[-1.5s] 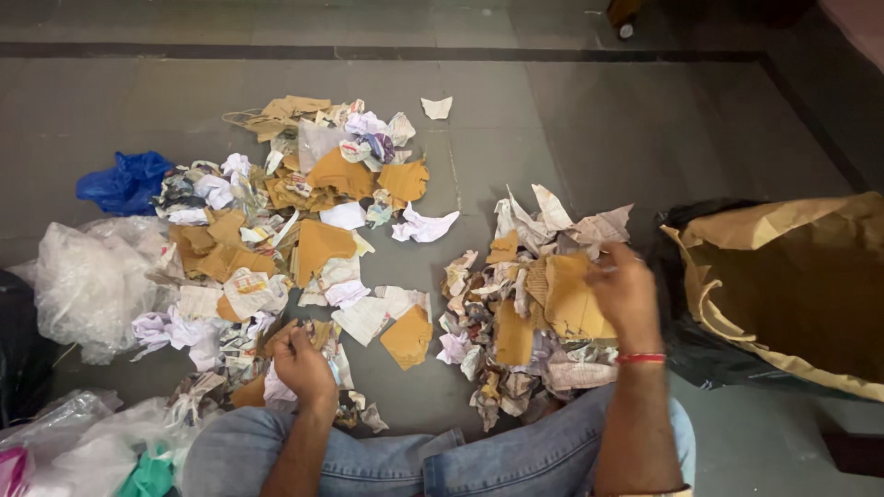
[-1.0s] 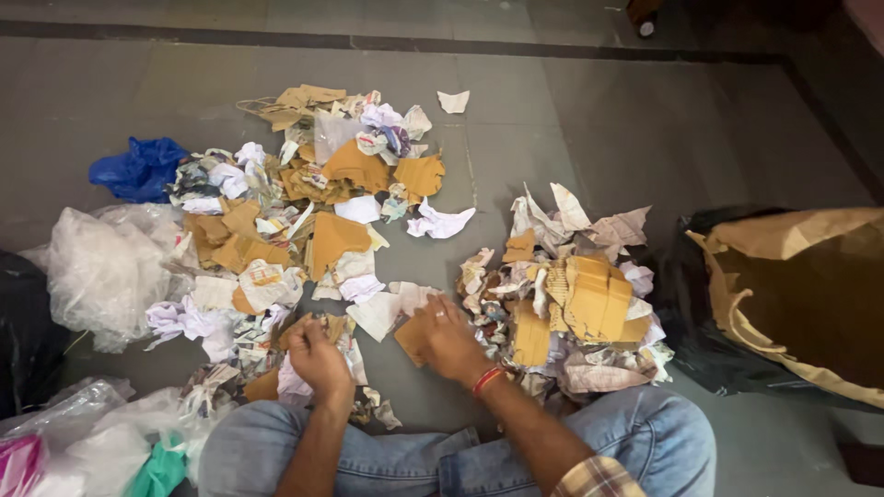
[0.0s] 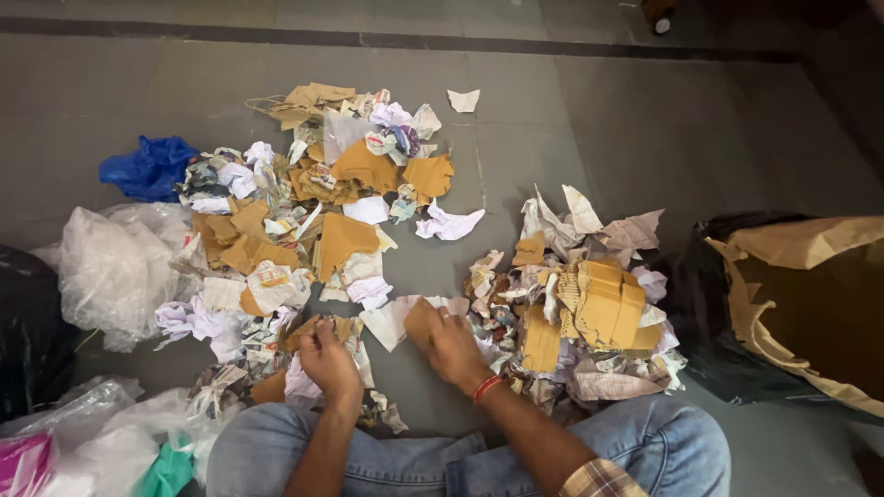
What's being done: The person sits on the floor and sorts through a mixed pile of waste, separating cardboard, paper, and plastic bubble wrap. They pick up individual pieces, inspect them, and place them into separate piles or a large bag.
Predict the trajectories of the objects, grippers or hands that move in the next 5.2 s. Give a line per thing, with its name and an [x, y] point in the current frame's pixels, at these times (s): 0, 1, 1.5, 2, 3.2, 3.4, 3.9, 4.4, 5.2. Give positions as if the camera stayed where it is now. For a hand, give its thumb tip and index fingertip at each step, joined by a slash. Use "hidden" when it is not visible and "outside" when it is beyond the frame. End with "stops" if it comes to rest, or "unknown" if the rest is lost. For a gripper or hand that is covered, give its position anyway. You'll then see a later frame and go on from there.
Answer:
flat angular brown cardboard piece: [420, 322] [577, 262] [583, 258] [608, 259] [615, 299] [613, 302] [612, 321] stops
torn newspaper piece: [394, 319] [394, 319] [394, 319] [394, 319] [394, 319] [394, 319] [394, 319] [387, 321] [434, 279]
left hand: [321, 323]/[331, 327] [322, 326]/[331, 333] [322, 327]/[330, 332] [321, 326]/[331, 338] [324, 328]/[331, 331] [324, 327]/[333, 334] [319, 326]/[325, 328] [312, 320]/[324, 323] [367, 320]/[369, 327]
right hand: [426, 346]/[427, 296] [585, 295]/[585, 270] [619, 321]/[617, 269] [621, 293]/[673, 256] [643, 302]/[641, 296] [634, 305]/[645, 294] [454, 324]/[460, 298] [379, 331]/[416, 294] [448, 278]/[445, 269]

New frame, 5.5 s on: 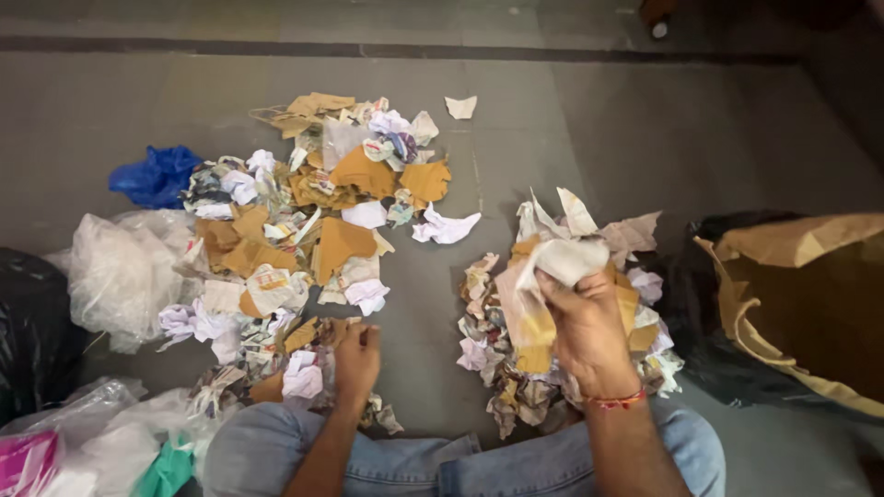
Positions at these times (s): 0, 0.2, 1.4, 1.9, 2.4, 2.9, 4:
torn newspaper piece: [550, 276] [560, 273] [573, 270] [578, 282] [584, 272] [608, 278] [615, 298]
folded brown cardboard piece: [341, 244] [341, 244] [382, 314] [410, 348] stops
left hand: [375, 328]/[371, 331] [372, 321]/[367, 319] [386, 321]/[383, 336] [412, 359]/[403, 350] [409, 352]/[398, 348] [408, 352]/[395, 348] [411, 353]/[405, 344]
right hand: [543, 273]/[546, 255] [597, 277]/[587, 263] [604, 266]/[606, 251] [604, 277]/[612, 261] [621, 272]/[632, 254] [619, 283]/[622, 250] [649, 321]/[643, 273]

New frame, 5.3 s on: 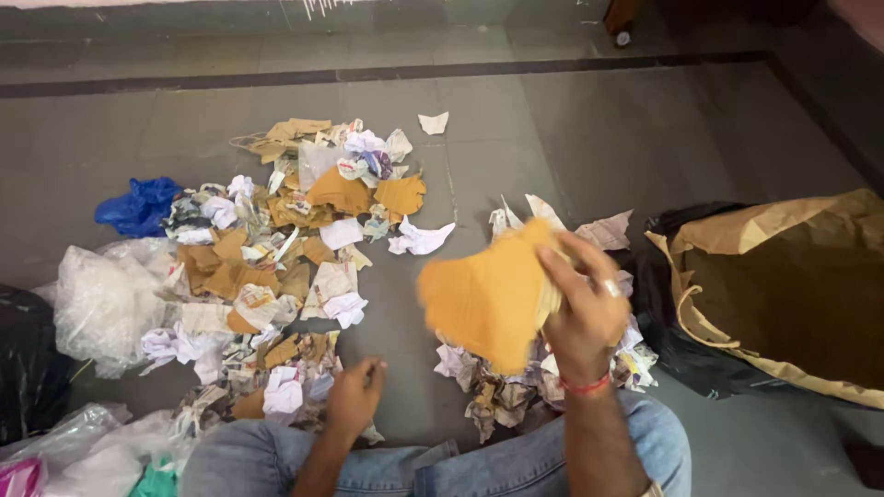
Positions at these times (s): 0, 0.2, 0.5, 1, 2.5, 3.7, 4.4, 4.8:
folded brown cardboard piece: [490, 297] [512, 288] [596, 212] [578, 285] [578, 294] stops
large rounded cardboard piece with printed mark: [338, 192] [338, 192] [338, 192] [338, 192] [331, 176] [456, 265] [472, 248] [576, 209]
left hand: [384, 366]/[380, 361] [379, 361]/[377, 358] [383, 361]/[380, 360] [386, 360]/[383, 357] [341, 217]/[336, 207] [384, 332]/[381, 314] [377, 368]/[374, 360] [377, 371]/[374, 363]
right hand: [534, 272]/[546, 254] [560, 273]/[570, 274] [577, 256]/[574, 254] [598, 311]/[601, 301] [414, 298]/[418, 291] [487, 280]/[479, 262] [524, 281]/[504, 260] [607, 258]/[611, 228]

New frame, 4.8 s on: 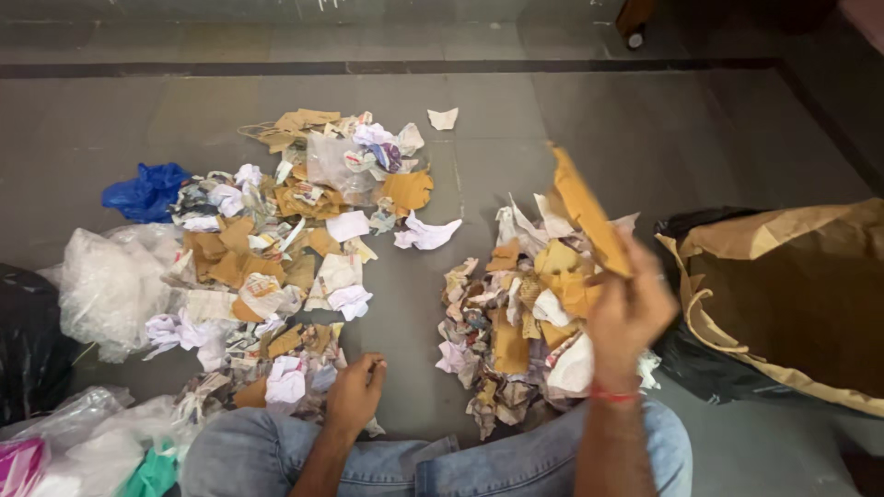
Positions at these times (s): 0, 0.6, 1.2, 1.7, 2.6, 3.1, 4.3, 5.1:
large rounded cardboard piece with printed mark: [587, 211] [569, 282] [567, 283] stops
clear plastic bag: [334, 162] [334, 162] [334, 162] [334, 162] [328, 151] [373, 192] [465, 336] [455, 372]
left hand: [382, 366]/[379, 358] [385, 364]/[382, 357] [386, 362]/[385, 357] [381, 342]/[380, 340] [390, 349]/[391, 350] [391, 341]/[390, 344] [421, 369]/[432, 361] [359, 348]/[378, 356]
right hand: [615, 260]/[620, 230] [626, 315]/[600, 288] [606, 291]/[595, 278] [404, 300]/[397, 285] [338, 208]/[340, 194] [398, 171]/[416, 146] [492, 338]/[491, 333] [489, 361]/[484, 344]

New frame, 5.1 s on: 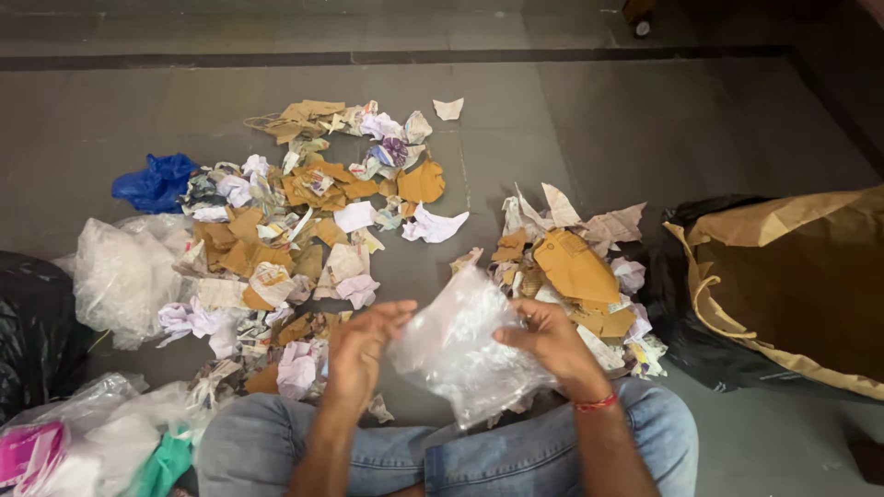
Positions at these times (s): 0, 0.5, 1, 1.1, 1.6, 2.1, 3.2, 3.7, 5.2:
clear plastic bag: [467, 345] [432, 292] [480, 315] [473, 326] [479, 367] [477, 309] [473, 316] [478, 329] [497, 314]
left hand: [377, 323]/[395, 331] [407, 308]/[409, 297] [441, 346]/[440, 312] [440, 338]/[444, 319] [438, 350]/[447, 360] [462, 339]/[443, 313] [461, 333]/[457, 316] [464, 336]/[464, 325] [473, 316]/[477, 314]
right hand: [499, 337]/[494, 321] [525, 306]/[551, 269] [502, 335]/[497, 306] [504, 341]/[499, 308] [516, 344]/[512, 347] [474, 323]/[475, 296] [523, 305]/[497, 282] [486, 330]/[490, 290] [506, 320]/[505, 308]

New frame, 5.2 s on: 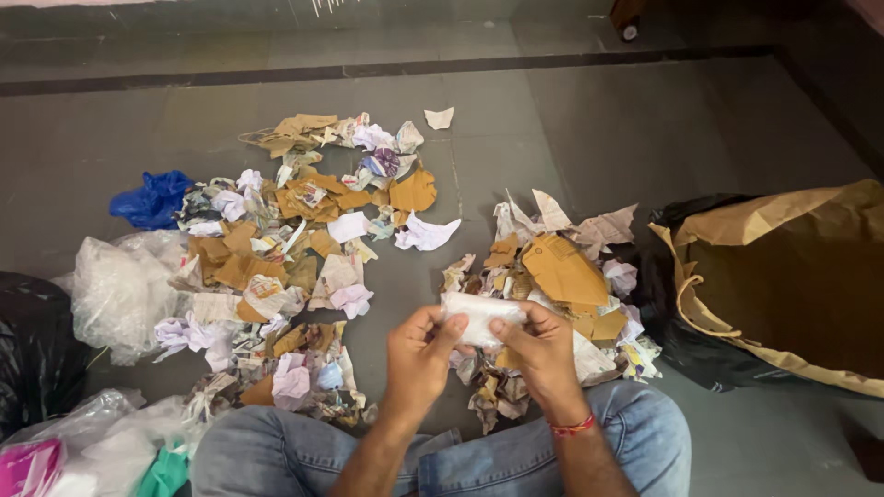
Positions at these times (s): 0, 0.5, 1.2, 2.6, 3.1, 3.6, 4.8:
clear plastic bag: [482, 318] [490, 302] [490, 303] [483, 301] [344, 342] outside [53, 462]
left hand: [461, 320]/[466, 318] [462, 313]/[452, 290] [472, 320]/[475, 308] [466, 319]/[470, 304] [335, 364]/[329, 360] outside/[26, 491] [204, 322]/[197, 325]
right hand: [495, 323]/[494, 311] [514, 318]/[517, 311] [491, 322]/[493, 318] [506, 336]/[500, 318] [521, 307]/[529, 286] [486, 325]/[490, 301] [476, 326]/[478, 313]

